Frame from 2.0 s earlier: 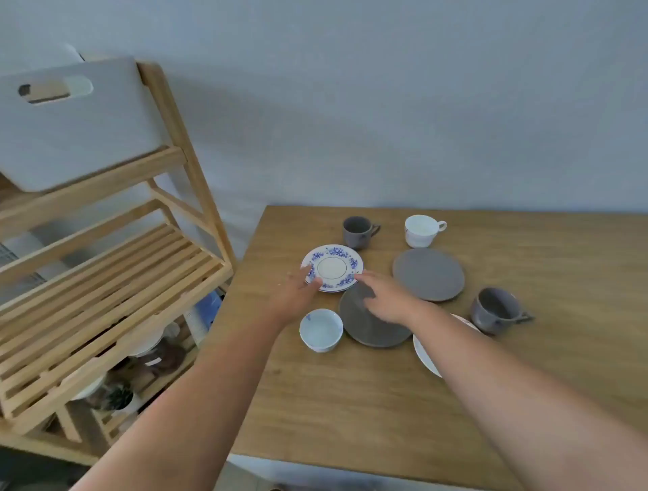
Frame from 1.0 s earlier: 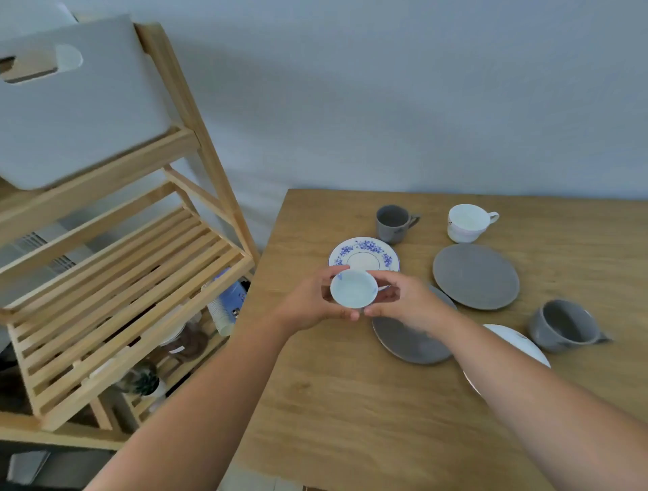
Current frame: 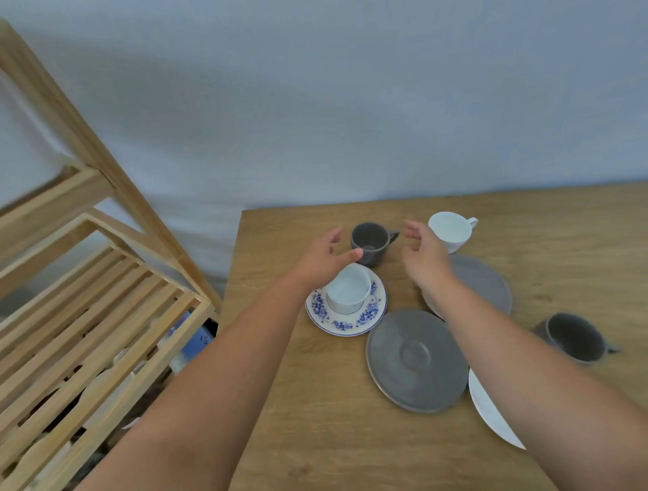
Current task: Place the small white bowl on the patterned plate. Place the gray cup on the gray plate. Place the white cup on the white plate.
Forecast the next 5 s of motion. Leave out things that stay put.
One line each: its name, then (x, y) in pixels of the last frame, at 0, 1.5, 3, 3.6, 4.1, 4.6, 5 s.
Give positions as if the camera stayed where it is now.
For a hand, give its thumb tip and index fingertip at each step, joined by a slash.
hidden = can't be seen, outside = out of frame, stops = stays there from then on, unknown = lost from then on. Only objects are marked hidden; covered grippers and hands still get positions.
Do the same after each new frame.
gray cup: (370, 244) (487, 276) (523, 288) stops
white cup: (450, 230) (450, 230) (558, 352) (609, 428) stops
gray cup: (571, 339) (571, 339) (571, 339) (571, 339) (571, 328) (501, 312) (435, 339)
left hand: (362, 252)/(340, 227) (487, 300)/(469, 257) (508, 373)/(513, 322) (558, 396)/(521, 330) (584, 357)/(574, 312) (508, 345)/(496, 290) (435, 371)/(429, 319)
right hand: (409, 249)/(406, 225) (515, 267)/(501, 263) (567, 352)/(568, 342) (625, 380)/(627, 363) (612, 333)/(610, 322) (543, 313)/(536, 304) (467, 333)/(458, 326)

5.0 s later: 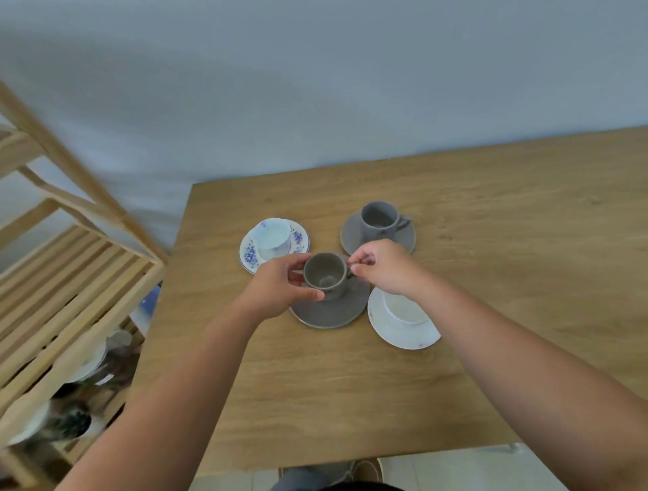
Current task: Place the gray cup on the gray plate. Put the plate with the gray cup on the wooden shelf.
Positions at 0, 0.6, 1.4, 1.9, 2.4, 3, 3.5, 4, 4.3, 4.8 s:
gray cup: (326, 275) (317, 279) (315, 296) (235, 321) (64, 352) outside outside outside outside outside
gray plate: (330, 297) (330, 297) (317, 315) (237, 341) (77, 369) outside outside outside outside outside
left hand: (322, 300)/(319, 259) (296, 300)/(280, 273) (290, 341)/(278, 318) (199, 369)/(190, 340) (28, 404)/(27, 378) outside outside outside outside outside
right hand: (352, 268)/(348, 264) (360, 260)/(357, 266) (350, 298)/(345, 279) (279, 313)/(265, 300) (119, 325)/(107, 318) (10, 375)/(3, 356) outside/(10, 342) outside outside outside

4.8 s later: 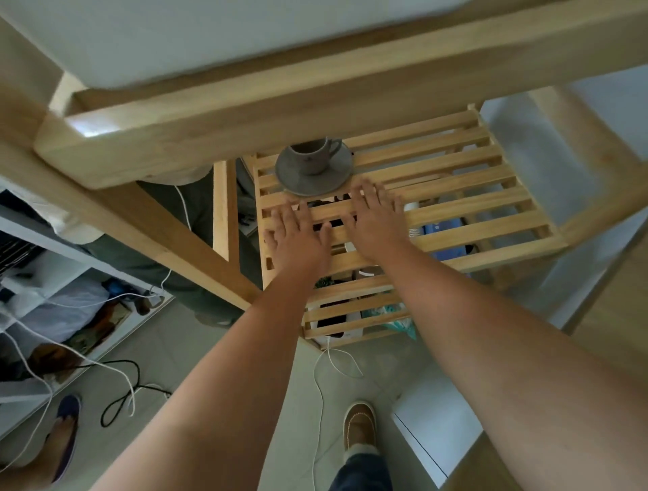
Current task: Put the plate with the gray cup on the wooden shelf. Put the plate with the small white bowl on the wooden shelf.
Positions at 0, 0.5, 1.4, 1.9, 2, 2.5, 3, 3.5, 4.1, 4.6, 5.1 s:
small white bowl: outside outside outside outside outside (646, 343) (383, 240) (328, 227) (347, 226) stops
blue patterned plate: outside outside outside outside outside (620, 356) (381, 255) (329, 241) (346, 239) stops
left hand: (325, 224)/(299, 201) (369, 295)/(359, 276) outside outside outside (547, 365)/(523, 324) (358, 291)/(338, 260) (313, 277)/(289, 250) (568, 370)/(576, 365) outside outside
right hand: (346, 210)/(356, 182) (408, 277)/(390, 268) outside outside outside outside (420, 271)/(424, 249) (365, 251)/(376, 237) (633, 391)/(632, 371) outside outside

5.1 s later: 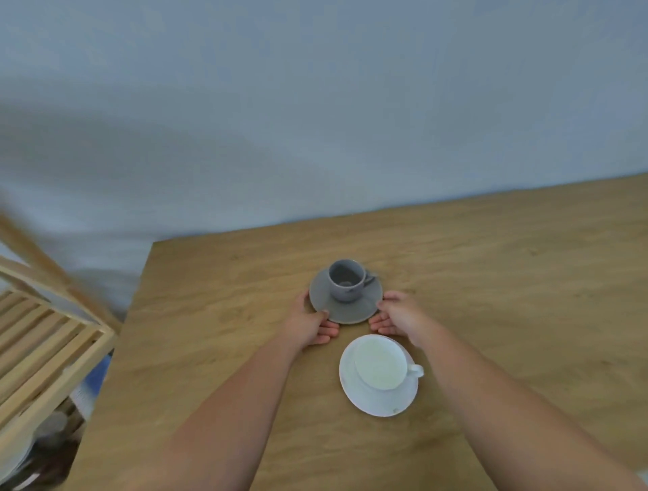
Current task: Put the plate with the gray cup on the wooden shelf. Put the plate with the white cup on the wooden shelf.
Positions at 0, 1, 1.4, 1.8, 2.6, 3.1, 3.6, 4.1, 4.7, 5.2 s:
gray cup: (346, 279) (147, 323) outside outside outside outside outside outside stops
gray plate: (346, 296) (174, 335) (23, 387) outside outside outside outside outside stops
left hand: (327, 312)/(312, 290) (163, 367)/(142, 345) (2, 431)/outside outside outside outside outside outside outside (126, 399)/(123, 370)
right hand: (378, 303)/(377, 299) (225, 330)/(225, 321) (82, 370)/(80, 359) (24, 383)/(29, 367) outside/(22, 345) outside outside outside (17, 409)/(9, 416) (179, 406)/(165, 411)

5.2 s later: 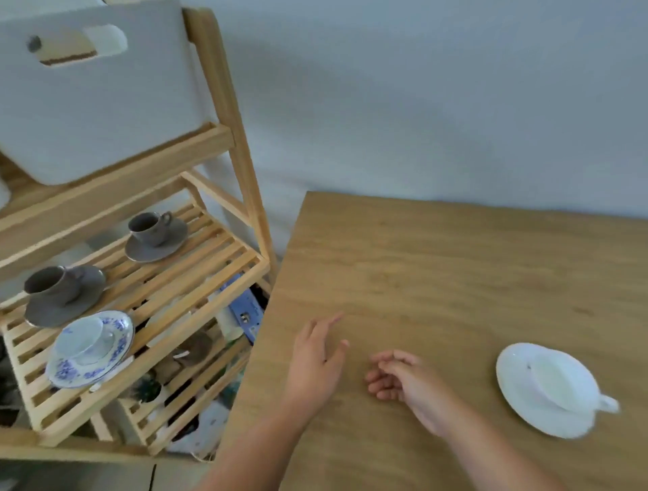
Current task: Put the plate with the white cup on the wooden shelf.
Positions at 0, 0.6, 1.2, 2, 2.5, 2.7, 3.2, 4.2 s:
white cup: (563, 383) (563, 383) (581, 437) (381, 361) (268, 303) (247, 293) (237, 280) (238, 269)
white plate: (546, 392) (546, 392) (562, 443) (378, 373) (271, 316) (251, 307) (241, 293) (240, 282)
left hand: (346, 341)/(344, 314) (529, 416)/(521, 390) (574, 461)/(564, 424) (363, 404)/(350, 378) (242, 350)/(230, 333) (220, 337)/(210, 321) (209, 312)/(201, 298) (214, 301)/(200, 287)
right hand: (381, 368)/(369, 366) outside outside (425, 384)/(424, 377) (294, 306)/(289, 304) (269, 294)/(267, 290) (252, 279)/(250, 276) (253, 271)/(255, 266)

